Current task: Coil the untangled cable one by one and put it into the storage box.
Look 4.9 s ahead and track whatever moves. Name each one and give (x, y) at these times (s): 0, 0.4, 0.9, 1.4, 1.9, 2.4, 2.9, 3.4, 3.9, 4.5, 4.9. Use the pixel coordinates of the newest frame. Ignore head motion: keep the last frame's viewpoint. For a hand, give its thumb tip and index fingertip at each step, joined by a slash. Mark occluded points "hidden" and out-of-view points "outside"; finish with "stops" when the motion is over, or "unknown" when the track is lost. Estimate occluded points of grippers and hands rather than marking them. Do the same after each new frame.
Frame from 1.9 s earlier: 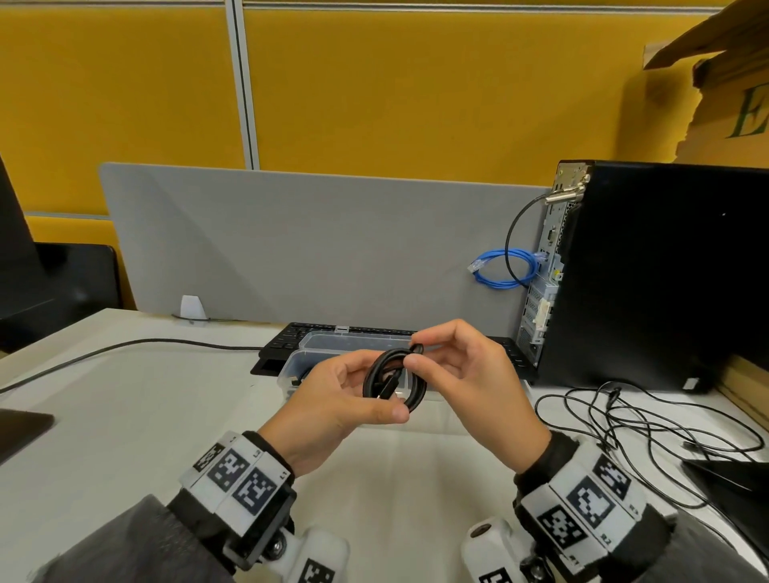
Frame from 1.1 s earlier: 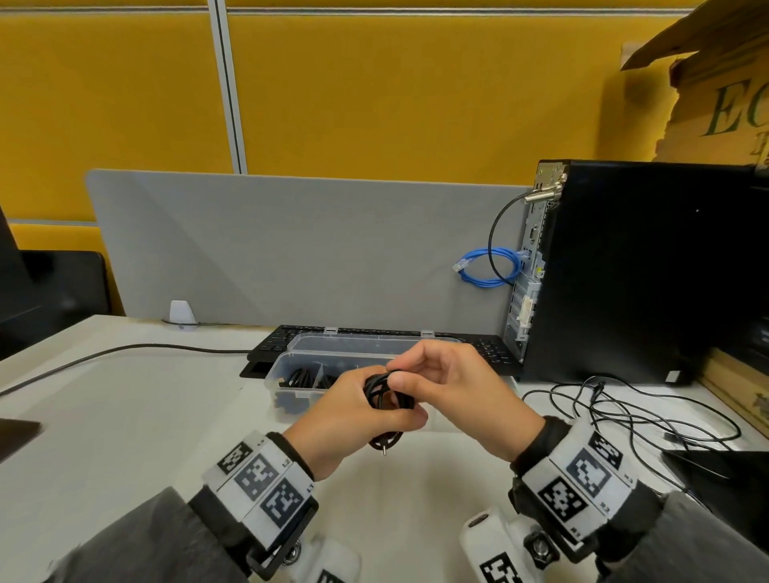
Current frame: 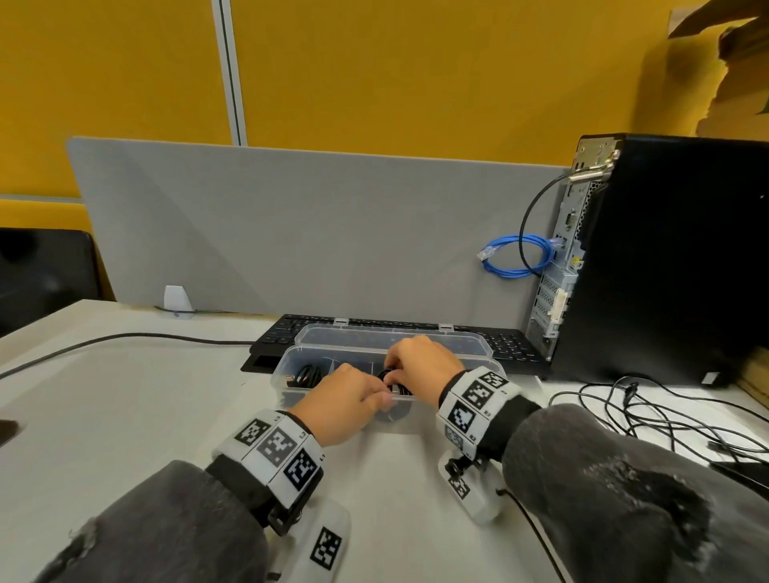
coiled black cable: (394, 385) (393, 387) (393, 408) stops
long black USB cable: (649, 418) (649, 418) (649, 418) (629, 429) (627, 443) (406, 336) (525, 408) (387, 323) (365, 342) (337, 329) (350, 356)
left hand: (389, 392)/(394, 404) (386, 386)/(394, 403) (387, 387)/(397, 402) (381, 392)/(390, 397) (568, 368)/(558, 414) (181, 231)/(197, 262) (545, 376)/(546, 427) (241, 252)/(239, 274) (255, 280)/(258, 303) (102, 259)/(83, 269) (213, 305)/(206, 313)
right hand: (385, 374)/(386, 366) (392, 368)/(387, 361) (486, 301)/(465, 320) (628, 542)/(638, 518) (618, 376)/(610, 393) (610, 422)/(623, 454) (538, 424)/(550, 454) (612, 428)/(678, 477) (594, 388)/(591, 384) (581, 474)/(600, 506) (630, 469)/(598, 396)

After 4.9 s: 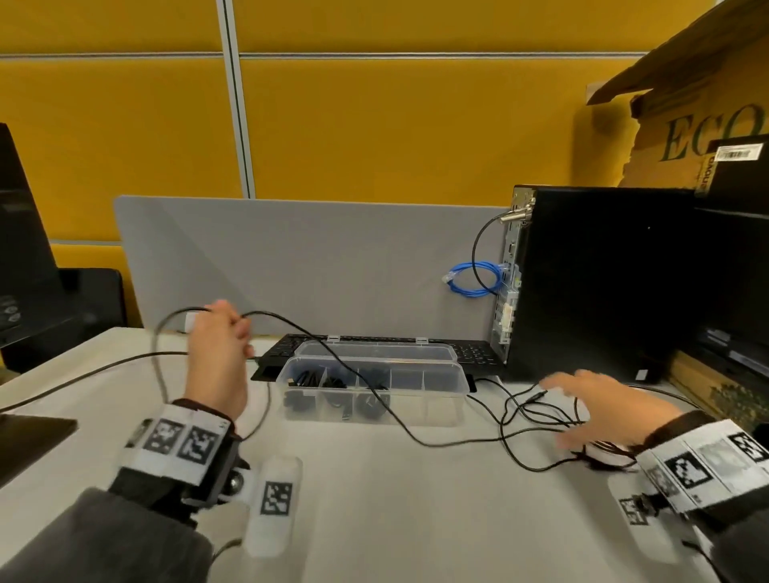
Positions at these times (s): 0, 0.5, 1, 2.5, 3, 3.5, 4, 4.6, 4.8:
long black USB cable: (336, 357) (414, 462) (400, 362) (382, 378) (329, 331) (363, 391) (354, 405) (240, 354) (313, 384)
left hand: (238, 318)/(236, 322) (389, 362)/(380, 391) (419, 367)/(418, 412) (376, 362)/(380, 411) (182, 326)/(200, 333) (355, 348)/(362, 398) (373, 363)/(384, 390) (234, 333)/(237, 351) (321, 357)/(321, 389)
right hand: (546, 434)/(528, 383) (525, 348)/(526, 370) (400, 389)/(375, 369) (417, 358)/(434, 387) (550, 356)/(565, 358) (388, 377)/(372, 358) (361, 414)/(363, 424) (542, 346)/(565, 338) (441, 416)/(445, 305)

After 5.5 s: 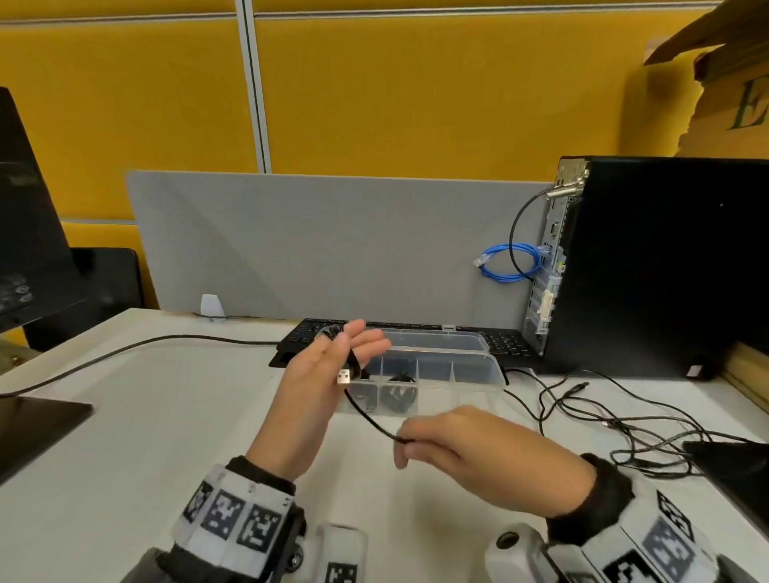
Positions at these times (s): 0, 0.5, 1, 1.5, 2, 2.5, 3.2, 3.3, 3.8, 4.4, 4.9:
long black USB cable: (346, 367) (352, 351) (308, 350) (246, 357) (402, 379) (303, 348) (338, 373) (357, 381) (380, 392) (378, 392) (392, 412)
left hand: (353, 325)/(385, 326) (413, 363)/(408, 341) (323, 343)/(329, 365) (241, 332)/(250, 339) (464, 397)/(452, 373) (336, 320)/(354, 353) (385, 358)/(384, 393) (407, 377)/(398, 405) (432, 404)/(422, 406) (399, 383)/(399, 417) (410, 375)/(453, 410)
right hand: (398, 432)/(388, 449) (415, 408)/(409, 413) (554, 331)/(576, 353) (561, 373)/(578, 397) (465, 361)/(468, 403) (521, 313)/(502, 309) (637, 330)/(620, 309) (621, 351)/(613, 348) (452, 381)/(445, 401) (475, 339)/(455, 308) (432, 368)/(416, 371)

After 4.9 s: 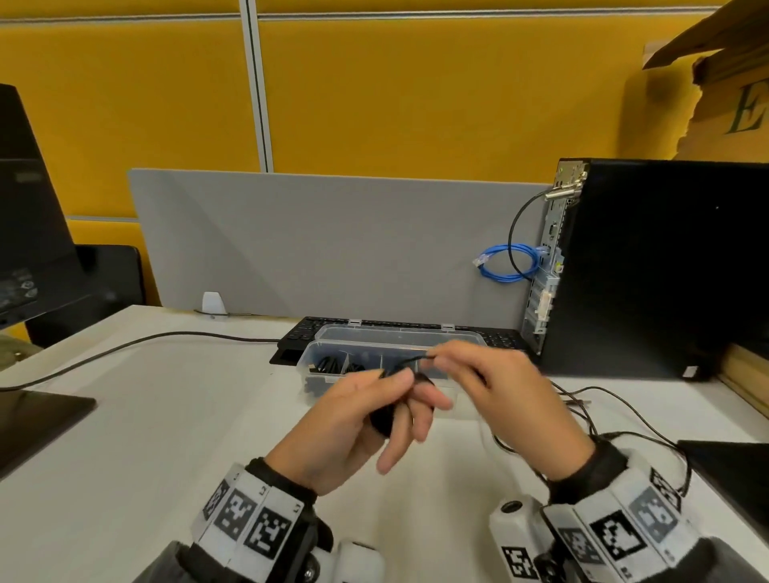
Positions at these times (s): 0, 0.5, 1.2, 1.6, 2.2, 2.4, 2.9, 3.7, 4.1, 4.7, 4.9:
long black USB cable: (390, 406) (396, 411) (401, 411) (256, 350) (365, 390) (371, 392) (381, 415) (380, 392) (385, 394) (400, 398) (396, 380)
left hand: (408, 370)/(450, 405) (418, 361)/(439, 400) (432, 424)/(431, 421) (256, 316)/(280, 332) (376, 345)/(398, 405) (367, 325)/(396, 384) (426, 434)/(410, 431) (394, 382)/(393, 407) (396, 347)/(376, 393) (390, 362)/(388, 399) (385, 349)/(387, 387)
right hand: (430, 364)/(414, 368) (418, 382)/(415, 387) (440, 376)/(445, 376) (585, 336)/(601, 359) (464, 340)/(454, 348) (487, 312)/(466, 337) (449, 353)/(442, 356) (425, 388)/(423, 389) (392, 375)/(392, 417) (420, 369)/(422, 390) (452, 349)/(443, 374)

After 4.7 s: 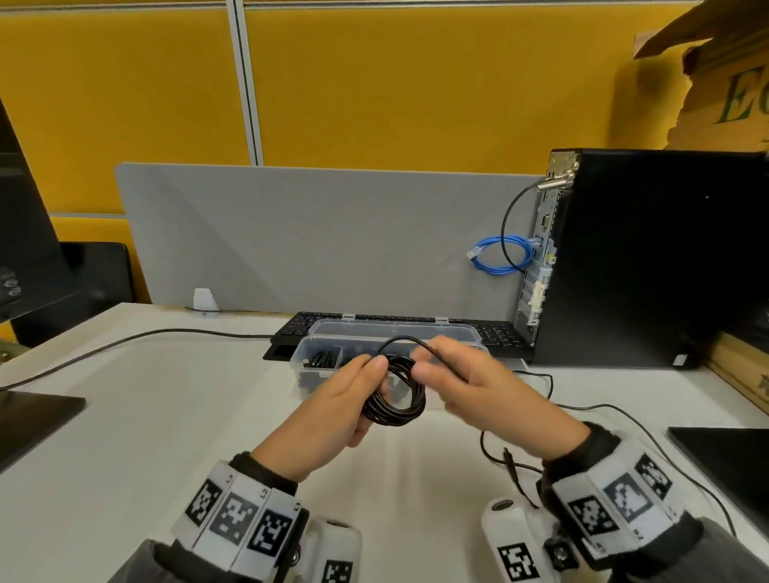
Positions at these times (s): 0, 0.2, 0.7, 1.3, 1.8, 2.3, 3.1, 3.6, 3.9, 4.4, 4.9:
long black USB cable: (394, 391) (389, 373) (406, 381) (396, 378) (376, 362) (382, 379) (398, 383) (403, 389) (394, 402) (392, 405) (395, 390)
left hand: (384, 356)/(382, 392) (379, 343)/(381, 380) (397, 349)/(403, 381) (387, 361)/(398, 387) (370, 346)/(378, 369) (381, 356)/(391, 357) (396, 360)/(413, 364) (403, 362)/(411, 377) (424, 421)/(432, 398) (436, 415)/(439, 406) (419, 417)/(419, 415)
right hand: (414, 362)/(417, 383) (446, 341)/(437, 366) (426, 349)/(406, 348) (399, 375)/(400, 354) (420, 350)/(428, 355) (399, 365)/(392, 379) (423, 352)/(405, 347) (403, 361)/(407, 370) (384, 379)/(392, 378) (392, 372)/(386, 398) (384, 395)/(390, 379)

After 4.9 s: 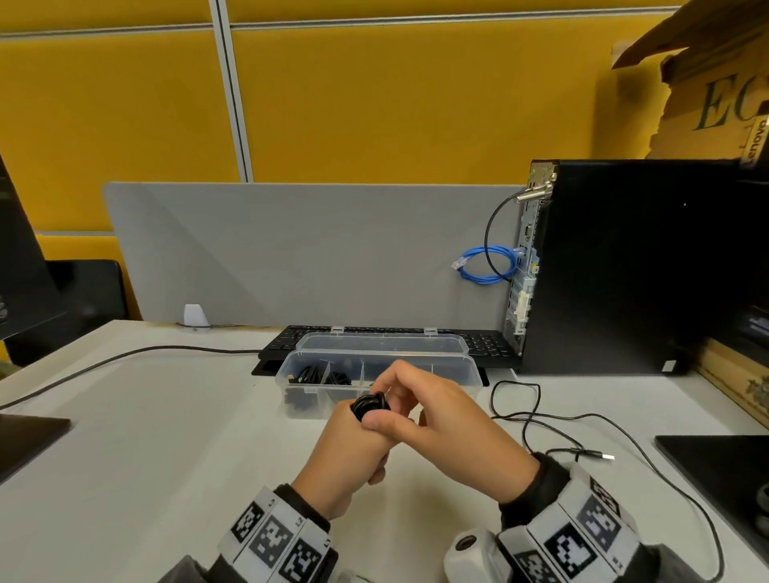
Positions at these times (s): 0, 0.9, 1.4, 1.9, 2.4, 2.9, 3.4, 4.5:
long black USB cable: (370, 408) (419, 377) (417, 398) stops
thin black USB cable: (553, 422) (553, 422) (553, 422) (536, 459) (582, 493) (383, 308) (398, 301) (385, 433)
left hand: (397, 433)/(397, 431) (404, 379)/(415, 383) (405, 380)/(418, 396) (469, 416)/(466, 402) (391, 314)/(384, 331) (165, 238)/(180, 252) (363, 318)/(384, 325) (406, 376)/(422, 448)
right hand: (359, 412)/(367, 396) (420, 366)/(430, 361) (459, 324)/(467, 333) (576, 495)/(543, 468) (511, 369)/(517, 387) (594, 332)/(605, 337) (448, 324)/(432, 341) (411, 363)/(413, 374)

